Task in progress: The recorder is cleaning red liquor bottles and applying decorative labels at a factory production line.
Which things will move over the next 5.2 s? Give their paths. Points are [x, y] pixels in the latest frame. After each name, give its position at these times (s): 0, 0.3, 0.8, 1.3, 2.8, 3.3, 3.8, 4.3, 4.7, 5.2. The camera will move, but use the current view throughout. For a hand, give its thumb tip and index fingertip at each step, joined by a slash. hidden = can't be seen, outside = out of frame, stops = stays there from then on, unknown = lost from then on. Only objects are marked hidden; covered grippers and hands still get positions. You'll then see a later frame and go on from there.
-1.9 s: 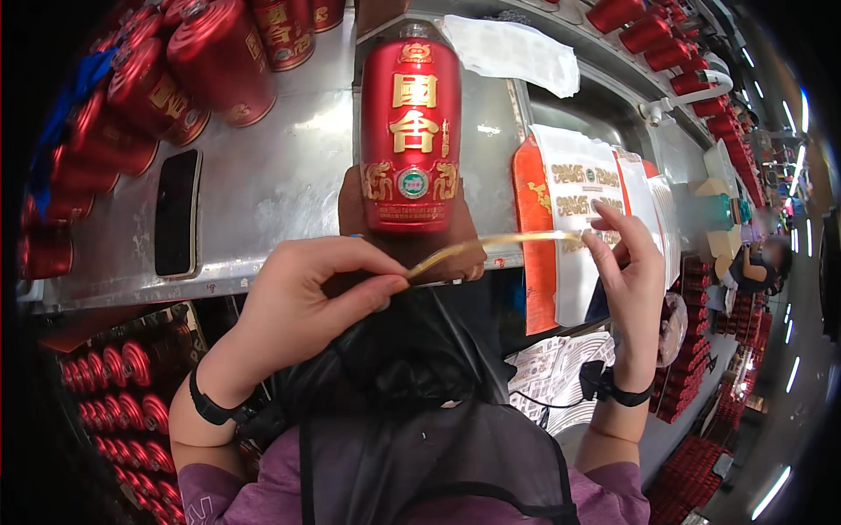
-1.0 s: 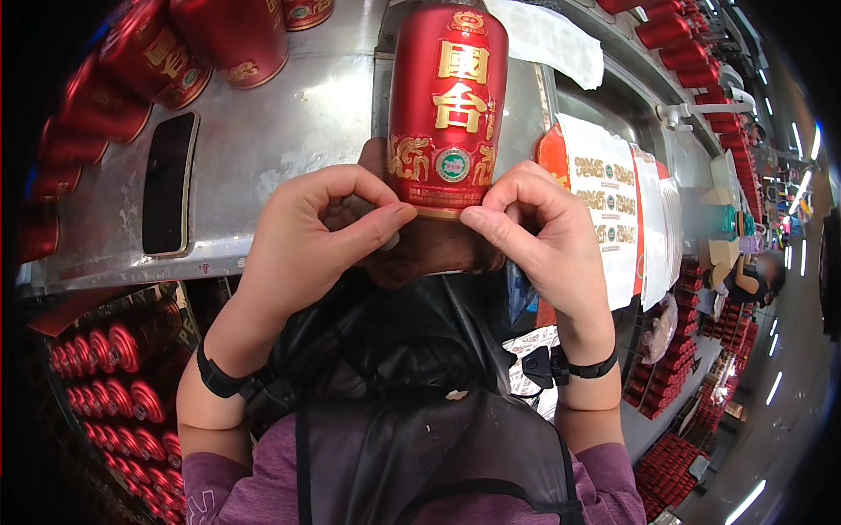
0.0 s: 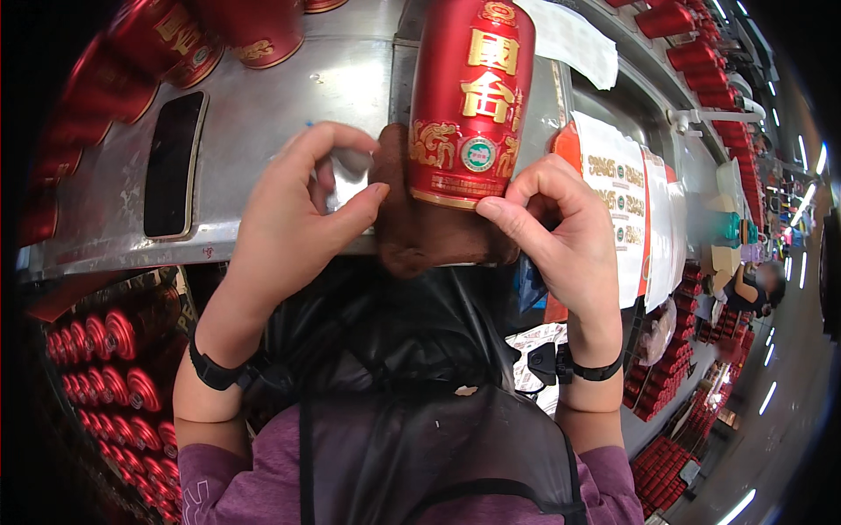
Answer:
thin gold decal strip: [444, 201] [459, 200] [494, 203] [505, 211] [458, 205] [451, 207] [447, 206] [450, 204] [440, 202] [465, 208]
blue squeegee card: [528, 280] [536, 273] [553, 264] [548, 261] [534, 281] [547, 285] [541, 284] [547, 288] [532, 277] [534, 277]
left hand: [385, 201]/[369, 167] [435, 208]/[420, 101] [455, 241]/[433, 129] [450, 281]/[466, 241] [450, 204]/[493, 109] [439, 205]/[447, 93] [423, 207]/[407, 98] [421, 207]/[399, 102] [407, 205]/[396, 114] [411, 250]/[447, 224]
right hand: [481, 209]/[513, 213] [493, 210]/[522, 215] [518, 207]/[523, 206] [516, 210]/[523, 214] [484, 209]/[492, 212] [503, 218]/[512, 219] [497, 213]/[503, 215] [505, 213]/[513, 216] [487, 208]/[497, 209] [481, 206]/[500, 212]

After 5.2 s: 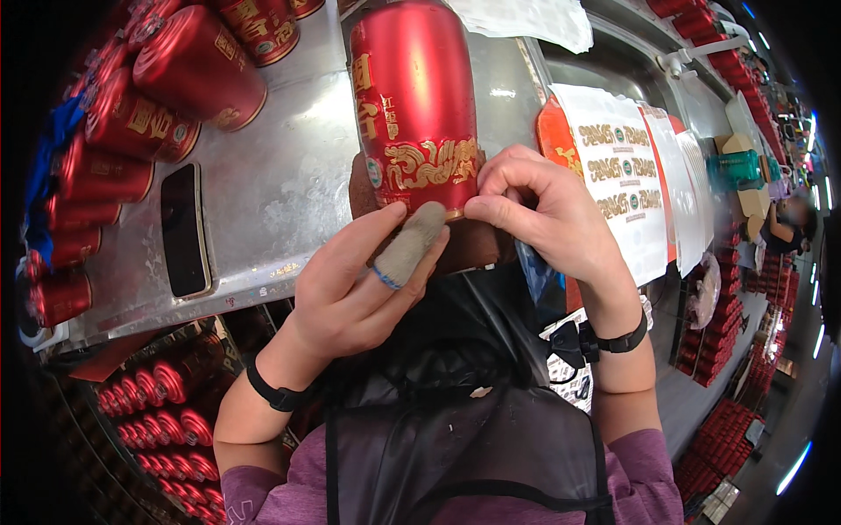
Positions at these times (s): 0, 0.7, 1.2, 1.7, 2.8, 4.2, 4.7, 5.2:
thin gold decal strip: [451, 214] [447, 211] [433, 215] [433, 215] [442, 214] [432, 215] [426, 215] [420, 212]
blue squeegee card: [536, 269] [536, 273] [553, 274] [551, 273] [552, 273] [548, 275] [539, 269] [536, 265]
left hand: [409, 266]/[433, 235] [432, 236]/[467, 176] [410, 220]/[381, 112] [409, 216]/[366, 122] [428, 217]/[432, 131] [418, 219]/[411, 125] [409, 219]/[373, 132] [394, 215]/[361, 138]
right hand: [466, 209]/[490, 210] [464, 210]/[487, 216] [486, 214]/[501, 215] [487, 209]/[496, 209] [486, 209]/[495, 209] [487, 211]/[494, 214] [472, 205]/[483, 209] [469, 203]/[485, 208]

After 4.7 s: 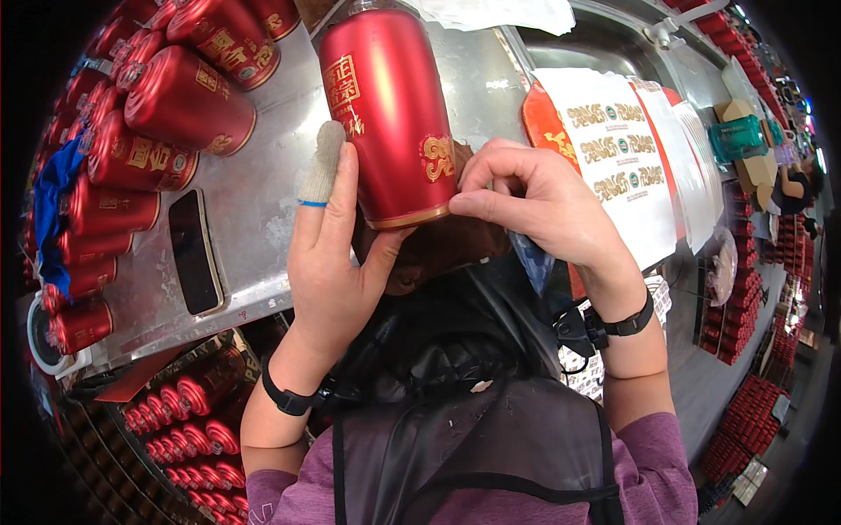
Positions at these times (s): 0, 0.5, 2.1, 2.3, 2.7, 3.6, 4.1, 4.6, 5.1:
thin gold decal strip: [414, 218] [408, 216] [423, 219] [415, 213] [417, 214] [434, 214] [426, 209] stops
blue squeegee card: [532, 260] [530, 256] [508, 255] [508, 250] [511, 247] [500, 178] [490, 173] [502, 128] [513, 129]
left hand: [399, 224]/[351, 145] [385, 221]/[342, 152] [410, 221]/[313, 131] [388, 215]/[309, 136] [374, 261]/[400, 237] [388, 271]/[415, 247] [388, 264]/[413, 240] [380, 263]/[407, 239] [381, 263]/[408, 239]
right hand: [457, 204]/[471, 205] [455, 201]/[473, 204] [439, 185]/[429, 158] [439, 181]/[431, 154] [441, 179]/[432, 161] [390, 126]/[400, 91] [363, 121]/[409, 82] [383, 98]/[405, 89] [408, 94]/[394, 96]

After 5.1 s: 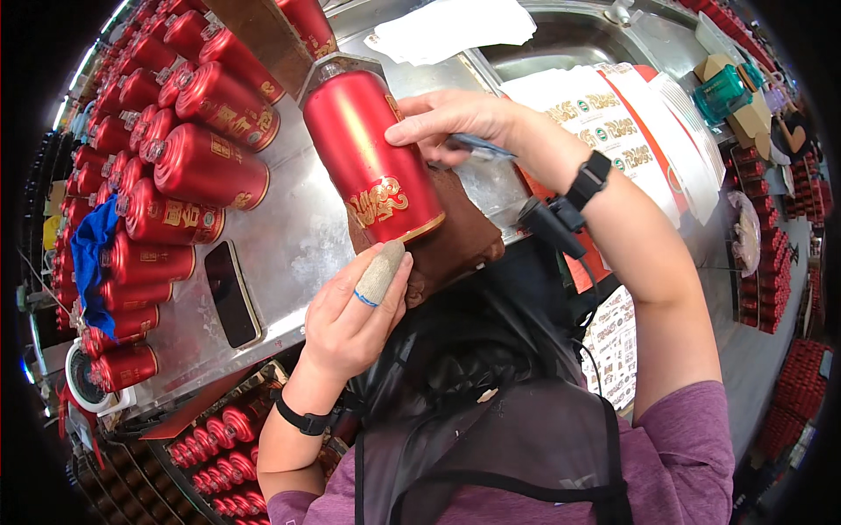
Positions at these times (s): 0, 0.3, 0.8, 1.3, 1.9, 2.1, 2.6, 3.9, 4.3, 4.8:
blue squeegee card: [481, 146] [475, 155] [483, 145] [477, 158] [479, 178] [477, 155] [483, 153] [479, 141] [477, 126] [466, 134]
right hand: [377, 139]/[377, 139] [369, 161]/[389, 121] [378, 139]/[390, 136] [374, 150]/[381, 145] [355, 170]/[393, 128] [374, 147]/[382, 152] [381, 136]/[380, 144] [364, 127]/[377, 141] [360, 115]/[384, 134] [358, 135]/[371, 140]

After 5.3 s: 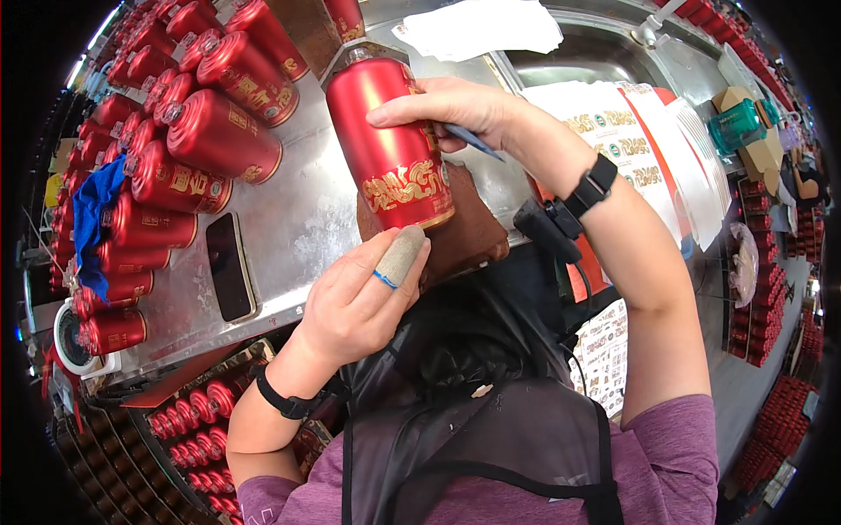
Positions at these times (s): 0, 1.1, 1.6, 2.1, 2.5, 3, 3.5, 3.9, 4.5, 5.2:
red bottle with gold decals: [389, 140] [398, 12] [362, 3] outside stops
blue squeegee card: [472, 140] hidden [447, 50] [430, 34] outside outside [499, 31] [518, 184] [532, 43] outside
plain red bottle: hidden hidden hidden outside outside outside [400, 178] [386, 171] [414, 76] outside
left hand: [403, 268]/[421, 243] [328, 288]/[315, 261] [336, 290]/[328, 264] unknown
right hand: [371, 126]/[383, 127] [384, 38]/outside [375, 62]/[363, 42] [352, 40]/[358, 42] outside outside [561, 148]/[373, 65] [410, 129]/[405, 117] [445, 115]/[418, 49] outside

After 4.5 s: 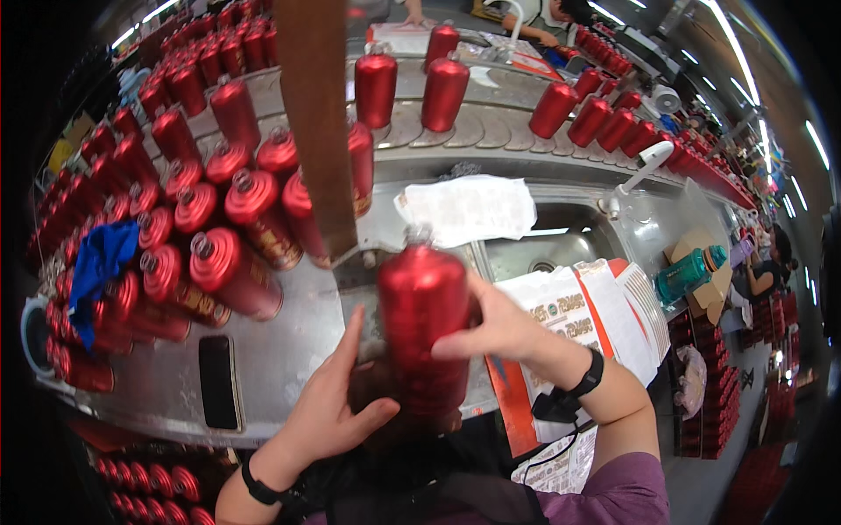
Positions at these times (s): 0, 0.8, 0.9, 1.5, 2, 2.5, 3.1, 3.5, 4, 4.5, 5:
blue squeegee card: [511, 236] [525, 148] [528, 140] hidden hidden [413, 94] [482, 109] [564, 137] [477, 354] [475, 262] [479, 225]
plain red bottle: [424, 328] [532, 110] [525, 108] hidden hidden hidden hidden hidden hidden hidden hidden
plain red bottle: hidden [351, 90] [351, 90] [351, 90] [330, 93] [359, 89] [388, 84] [479, 106] [395, 366] [383, 352] [383, 340]
left hand: [392, 398]/[353, 309] [300, 422]/[283, 389] [300, 423]/[282, 394] [316, 424]/[296, 401] [327, 426]/[305, 402] [324, 423]/[303, 400] [316, 424]/[301, 401] [289, 410]/[282, 377] [423, 383]/[341, 300] [396, 366]/[340, 295] [396, 358]/[338, 290]
right hand: [436, 340]/[421, 256] [517, 106]/[558, 106] [530, 91]/[559, 98] [325, 88]/[340, 61] [322, 81]/[354, 56] [355, 84]/[378, 58] [388, 82]/[413, 60] [510, 78]/[505, 68] [379, 319]/[390, 305] [438, 226]/[437, 223] [424, 229]/[428, 228]

